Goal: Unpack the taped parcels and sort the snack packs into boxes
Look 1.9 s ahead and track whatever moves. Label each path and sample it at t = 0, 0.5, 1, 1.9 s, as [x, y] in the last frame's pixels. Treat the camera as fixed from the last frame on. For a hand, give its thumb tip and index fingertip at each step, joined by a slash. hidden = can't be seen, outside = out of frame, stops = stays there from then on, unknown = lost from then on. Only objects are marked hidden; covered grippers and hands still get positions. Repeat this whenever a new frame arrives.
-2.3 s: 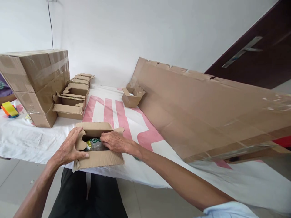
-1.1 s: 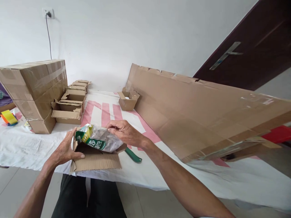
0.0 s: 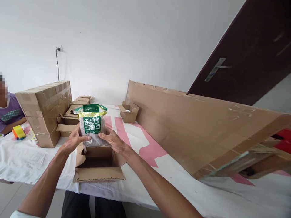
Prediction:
green and clear snack pack: [92, 125] [92, 121] [92, 126] [91, 119]
left hand: [92, 138]/[91, 126] [91, 135]/[89, 124] [92, 138]/[89, 129] [91, 131]/[88, 121]
right hand: [98, 133]/[95, 128] [95, 128]/[95, 124] unknown

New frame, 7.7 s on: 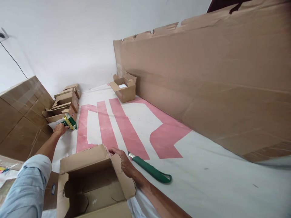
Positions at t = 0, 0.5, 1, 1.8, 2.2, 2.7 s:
open brown cardboard box: [93, 187] [89, 179] [86, 173] [62, 132] [61, 129] [60, 132]
green and clear snack pack: [65, 123] [62, 135] stops

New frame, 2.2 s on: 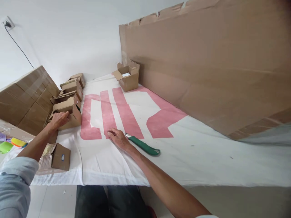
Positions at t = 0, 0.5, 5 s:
open brown cardboard box: [67, 114] [66, 116] [57, 125]
small parcel with yellowish tape: [55, 158] [55, 158] [96, 159]
left hand: [67, 118]/[67, 117] [65, 123]/[64, 115] [71, 169]/[73, 158]
right hand: [107, 133]/[107, 135] [108, 135]/[107, 136] [108, 150]/[110, 152]

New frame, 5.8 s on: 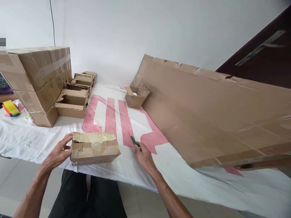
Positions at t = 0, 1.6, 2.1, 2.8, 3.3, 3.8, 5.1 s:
green utility knife: [135, 142] [98, 137] [123, 133] [129, 148] [136, 155] stops
left hand: [75, 149]/[82, 138] [75, 150]/[80, 139] [73, 149]/[79, 138] [79, 158]/[77, 128] [79, 153]/[77, 127] [85, 145]/[78, 129] [86, 157]/[78, 130]
right hand: [134, 144]/[133, 146] [95, 136]/[105, 140] [123, 132]/[127, 137] [126, 142]/[122, 137] [108, 155]/[107, 143] [107, 153]/[108, 143] [112, 143]/[108, 139]

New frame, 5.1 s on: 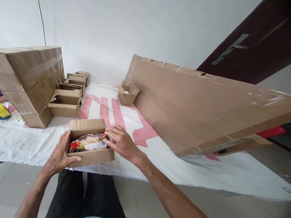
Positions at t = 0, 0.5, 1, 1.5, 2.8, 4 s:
small parcel with yellowish tape: [91, 145] [90, 144] [90, 144] [90, 145] [91, 149] [93, 151]
red rice cracker pack: [88, 143] [86, 144] [85, 144] [86, 144] [90, 123] [87, 116]
left hand: [80, 155]/[72, 130] [80, 156]/[72, 130] [80, 156]/[72, 131] [79, 156]/[72, 131] [79, 155]/[74, 129] [77, 120]/[82, 115]
right hand: [105, 139]/[101, 136] [96, 143]/[95, 140] [94, 142]/[90, 143] [96, 140]/[95, 142] [104, 116]/[110, 123] [98, 112]/[93, 103]

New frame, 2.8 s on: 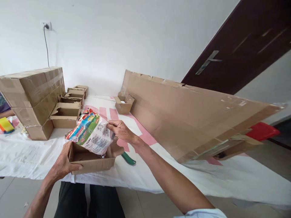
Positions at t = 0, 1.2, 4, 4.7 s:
red rice cracker pack: [91, 132] [88, 126] [83, 111] [83, 108]
left hand: [81, 165]/[76, 139] [80, 130]/[84, 126] [77, 122]/[76, 116] [77, 117]/[76, 114]
right hand: [103, 126]/[109, 132] [98, 122]/[93, 115] [92, 110]/[88, 106] [93, 108]/[89, 100]

